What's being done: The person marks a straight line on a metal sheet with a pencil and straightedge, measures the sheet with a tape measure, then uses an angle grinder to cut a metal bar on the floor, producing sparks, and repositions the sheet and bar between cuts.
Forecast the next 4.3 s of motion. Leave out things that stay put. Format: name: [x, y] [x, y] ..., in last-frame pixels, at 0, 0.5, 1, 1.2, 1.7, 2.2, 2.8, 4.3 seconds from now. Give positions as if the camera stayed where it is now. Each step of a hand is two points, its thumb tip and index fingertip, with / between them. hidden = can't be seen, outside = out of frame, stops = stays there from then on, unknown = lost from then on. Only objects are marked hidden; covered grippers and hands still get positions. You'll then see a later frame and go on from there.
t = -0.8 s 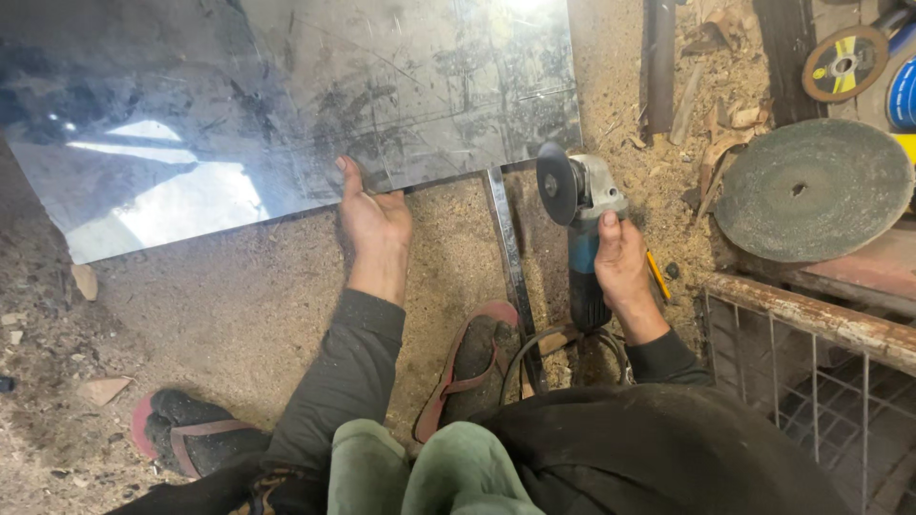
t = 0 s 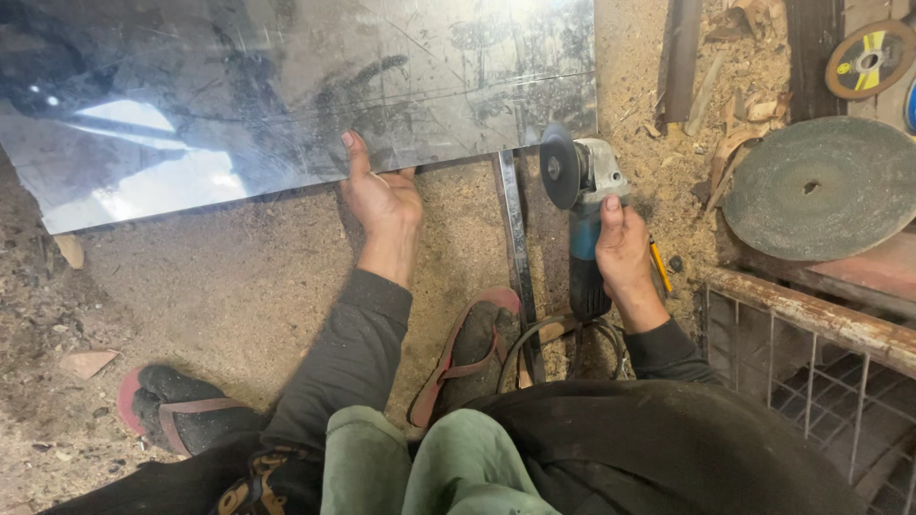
large shiny metal sheet: [308, 83] [306, 80] [286, 44] [283, 39] [277, 22] stops
blue and black angle grinder: [588, 222] [586, 220] [588, 210] [587, 210] [586, 198] [585, 194] stops
right hand: [610, 200]/[599, 226] [610, 197]/[599, 223] [605, 190]/[601, 201] [605, 184]/[595, 195] [605, 177]/[598, 179] [606, 167]/[597, 176] [607, 163]/[593, 176] [607, 152]/[596, 166]

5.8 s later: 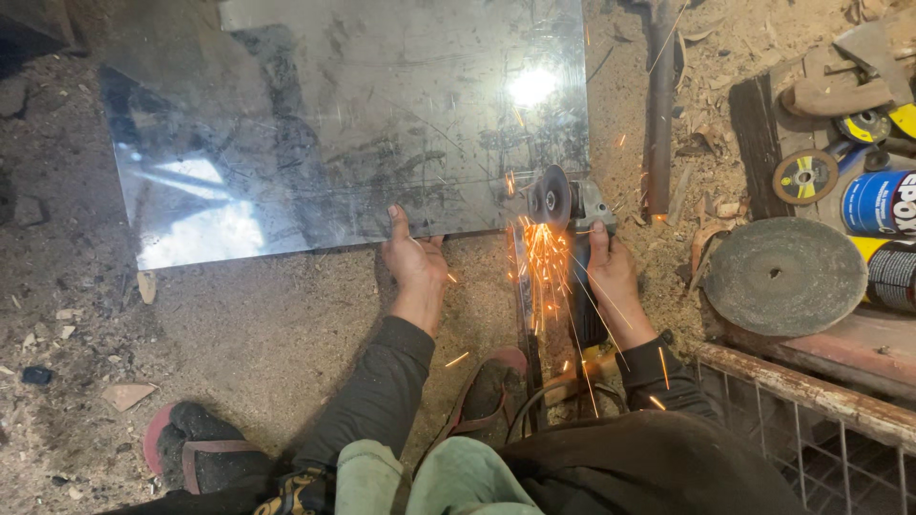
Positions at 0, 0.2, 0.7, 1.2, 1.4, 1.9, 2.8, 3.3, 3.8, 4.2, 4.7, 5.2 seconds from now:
large shiny metal sheet: [343, 119] [344, 117] [343, 116] [343, 112] [344, 108] [361, 100] [397, 78] stops
blue and black angle grinder: [581, 255] [581, 255] [579, 261] [579, 259] [579, 263] [623, 289] [634, 297] [620, 306] [610, 307] [610, 305] [636, 314] [594, 324]
small metal offcut: hidden hidden hidden hidden hidden hidden [561, 185] [550, 162] [561, 130] [510, 108] [329, 174] [264, 190]
left hand: [392, 207]/[396, 204] [393, 206]/[396, 208] [393, 206]/[399, 212] [392, 207]/[395, 215] [392, 207]/[396, 220] [385, 207]/[391, 199] [473, 228]/[476, 253] [567, 217]/[558, 210] [557, 128]/[563, 104] [493, 81]/[489, 73] [329, 154]/[324, 126] [247, 148]/[228, 139]
right hand: [598, 225]/[590, 246] [596, 223]/[587, 249] [593, 229]/[589, 257] [593, 227]/[586, 255] [592, 233]/[585, 258] [670, 276]/[629, 270] [666, 302]/[608, 292] [637, 319]/[594, 307] [627, 324]/[581, 309] [627, 317]/[581, 311] [675, 326]/[606, 318] [641, 335]/[574, 334]

